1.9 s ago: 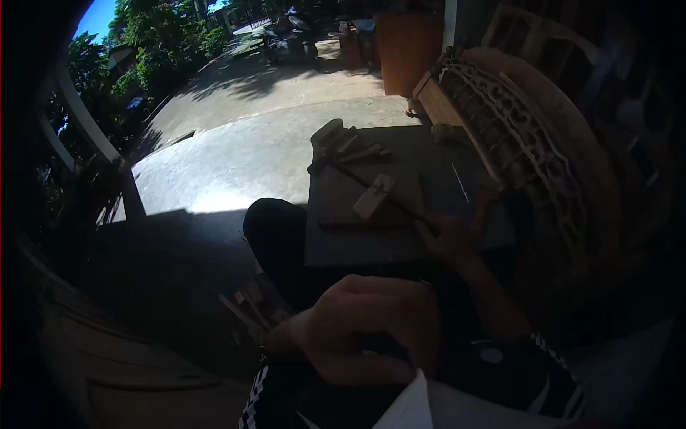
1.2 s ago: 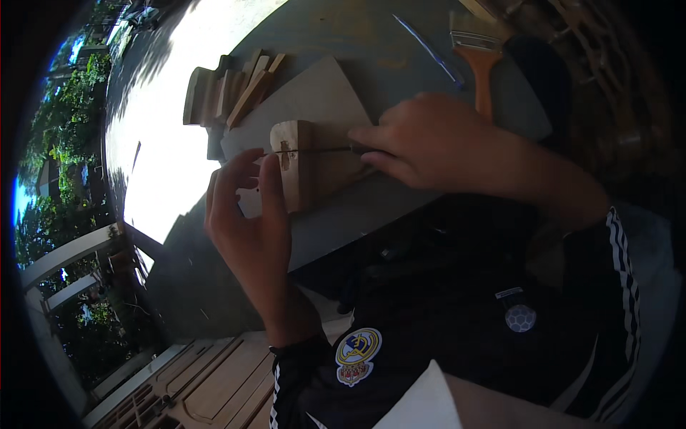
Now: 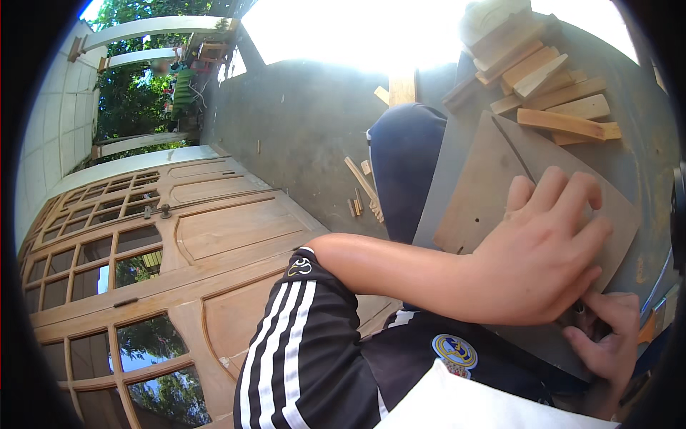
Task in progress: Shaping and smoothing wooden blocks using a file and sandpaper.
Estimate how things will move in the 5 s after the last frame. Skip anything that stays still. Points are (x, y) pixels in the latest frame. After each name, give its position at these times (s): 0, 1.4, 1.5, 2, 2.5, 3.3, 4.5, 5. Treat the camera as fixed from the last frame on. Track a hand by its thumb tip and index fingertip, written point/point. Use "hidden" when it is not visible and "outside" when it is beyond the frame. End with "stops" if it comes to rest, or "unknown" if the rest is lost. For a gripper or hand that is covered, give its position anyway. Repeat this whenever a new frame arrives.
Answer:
small pale wooden block: hidden (576, 203) (584, 209) (593, 216) (601, 221) (587, 227) (581, 202) (567, 173)
narrow hand saw with dark handle: (527, 172) (516, 153) (520, 152) (559, 195) (573, 199) (552, 175) (573, 236) (573, 236)
left hand: (582, 270)/(591, 233) (586, 252)/(583, 229) (590, 257)/(587, 232) (582, 293)/(588, 242) (583, 308)/(605, 241) (570, 279)/(603, 231) (562, 256)/(579, 255) (556, 228)/(554, 191)
right hand: (567, 338)/(582, 291) (570, 329)/(586, 279) (574, 333)/(591, 279) (592, 318)/(602, 280) (598, 325)/(611, 287) (592, 314)/(604, 274) (579, 322)/(591, 275) (579, 310)/(618, 275)

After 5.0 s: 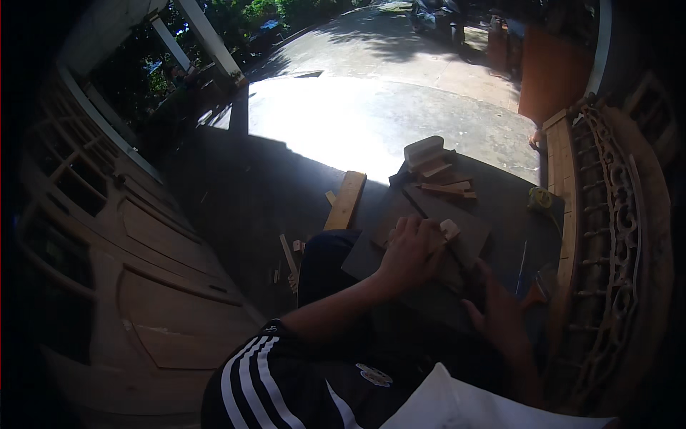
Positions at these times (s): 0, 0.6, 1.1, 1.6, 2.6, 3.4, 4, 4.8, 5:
narrow hand saw with dark handle: (448, 247) (442, 256) (447, 254) (460, 253) (462, 268) (462, 287) (464, 285) (457, 251) (472, 291)
left hand: (438, 248)/(434, 224) (431, 258)/(424, 238) (435, 256)/(428, 236) (454, 246)/(443, 231) (441, 236)/(432, 219) (442, 241)/(436, 222) (445, 241)/(437, 222) (448, 247)/(440, 228) (448, 243)/(441, 222)
right hand: (468, 301)/(483, 259) (451, 300)/(462, 287) (457, 296)/(468, 281) (468, 287)/(473, 275) (471, 308)/(476, 302) (468, 326)/(476, 316) (470, 325)/(478, 316) (466, 287)/(473, 278) (475, 335)/(484, 326)

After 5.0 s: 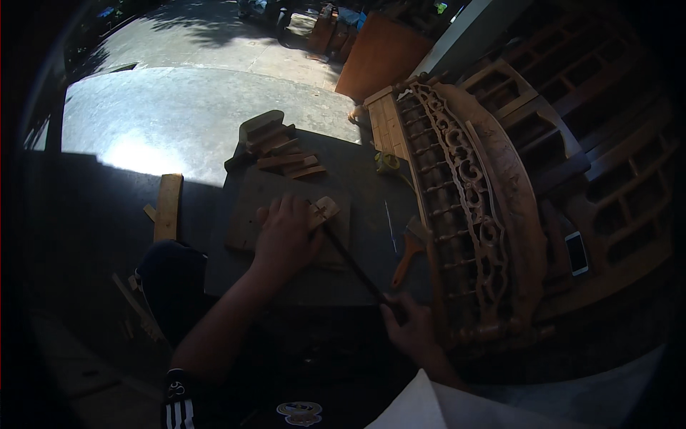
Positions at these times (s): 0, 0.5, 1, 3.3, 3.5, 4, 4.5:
small pale wooden block: (319, 213) (317, 221) (319, 226) (324, 223) (324, 222) (325, 220) (305, 220)
narrow hand saw with dark handle: (358, 271) (336, 251) (331, 245) (338, 246) (364, 280) (365, 274) (324, 244)
left hand: (316, 231)/(303, 211) (314, 239)/(303, 219) (315, 237)/(304, 215) (317, 235)/(309, 215) (318, 231)/(311, 212) (322, 233)/(314, 213) (301, 236)/(293, 217)
right hand: (382, 310)/(386, 299) (361, 290)/(365, 281) (351, 275)/(354, 265) (360, 283)/(364, 278) (385, 308)/(387, 302) (388, 310)/(390, 304) (353, 281)/(357, 274)

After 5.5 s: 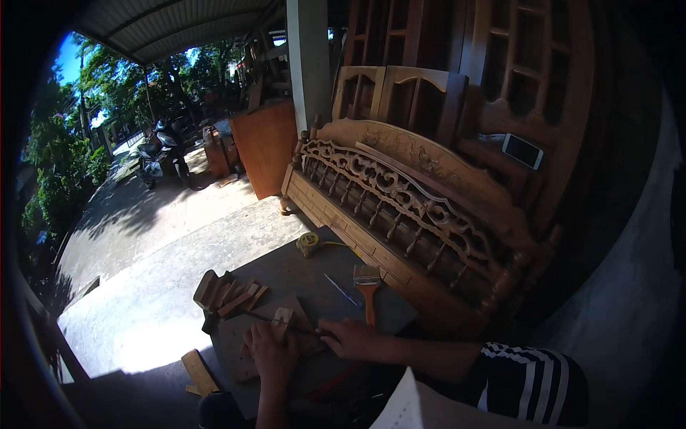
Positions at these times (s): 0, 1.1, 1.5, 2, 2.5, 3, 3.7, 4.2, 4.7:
narrow hand saw with dark handle: (298, 328) (300, 329) (332, 338) (341, 334) (337, 336) (341, 342) (305, 328) (316, 329) (358, 344)
left hand: (288, 337)/(269, 329) (294, 336)/(277, 329) (295, 337)/(275, 327) (297, 328)/(279, 319) (294, 327)/(276, 319) (288, 328)/(269, 319) (288, 330)/(268, 320) (293, 328)/(275, 319) (302, 329)/(284, 318)
right hand: (321, 340)/(321, 332) (332, 340)/(330, 330) (369, 350)/(365, 340) (378, 347)/(378, 340) (375, 348)/(376, 342) (371, 350)/(369, 344) (332, 335)/(330, 329) (347, 338)/(349, 333) (396, 358)/(393, 349)

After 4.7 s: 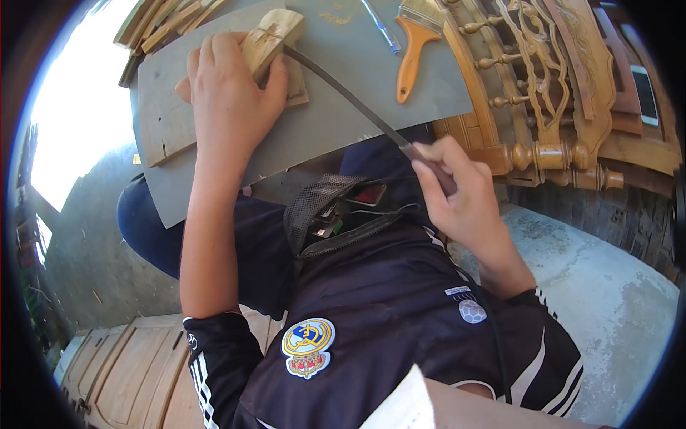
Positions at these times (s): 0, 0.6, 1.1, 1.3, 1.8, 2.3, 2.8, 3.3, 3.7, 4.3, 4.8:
small pale wooden block: (264, 45) (305, 18) (287, 15) (291, 30) (276, 27) (269, 41) (255, 41) (246, 46) (233, 46) (234, 45) (242, 40)
narrow hand saw with dark handle: (367, 112) (399, 84) (372, 68) (367, 77) (368, 80) (370, 102) (361, 96) (353, 94) (329, 83) (348, 95) (353, 91)
left hand: (277, 61)/(249, 41) (306, 53)/(272, 38) (286, 49)/(258, 38) (298, 58)/(265, 44) (286, 48)/(257, 30) (275, 54)/(248, 35) (263, 53)/(233, 36) (261, 55)/(228, 39) (253, 56)/(209, 44) (254, 52)/(205, 39) (259, 47)/(209, 35)
right hand: (418, 163)/(420, 146) (439, 143)/(433, 133) (419, 121)/(418, 121) (403, 113)/(402, 113) (413, 132)/(417, 135) (410, 150)/(420, 153) (408, 147)/(421, 152) (400, 135)/(413, 146) (373, 119)/(384, 131) (383, 130)/(392, 135) (395, 128)/(397, 135)

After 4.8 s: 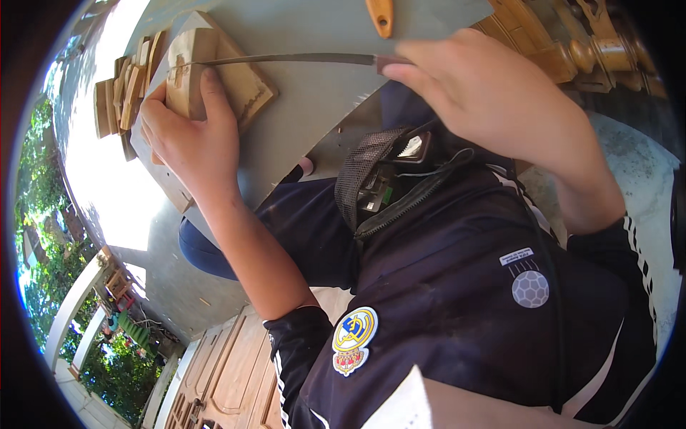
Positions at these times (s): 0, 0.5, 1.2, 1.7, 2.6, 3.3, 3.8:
small pale wooden block: (191, 75) (188, 78) (194, 71) (205, 58) (229, 45) (127, 164) (134, 130)
narrow hand saw with dark handle: (322, 57) (286, 54) (319, 52) (332, 47) (290, 35) (151, 100) (112, 194)
orange-handled paintbrush: (381, 13) (381, 13) (381, 13) (381, 13) (381, 13) outside (132, 39)
left hand: (208, 71)/(161, 91) (213, 71)/(165, 91) (214, 73)/(173, 82) (224, 64)/(188, 64) (250, 49)/(208, 47) (123, 155)/(122, 149) (118, 166)/(141, 109)
right hand: (392, 76)/(407, 78) (358, 72)/(367, 63) (397, 75)/(428, 83) (401, 81)/(422, 84) (318, 60)/(356, 56) outside (141, 29)/(113, 23)

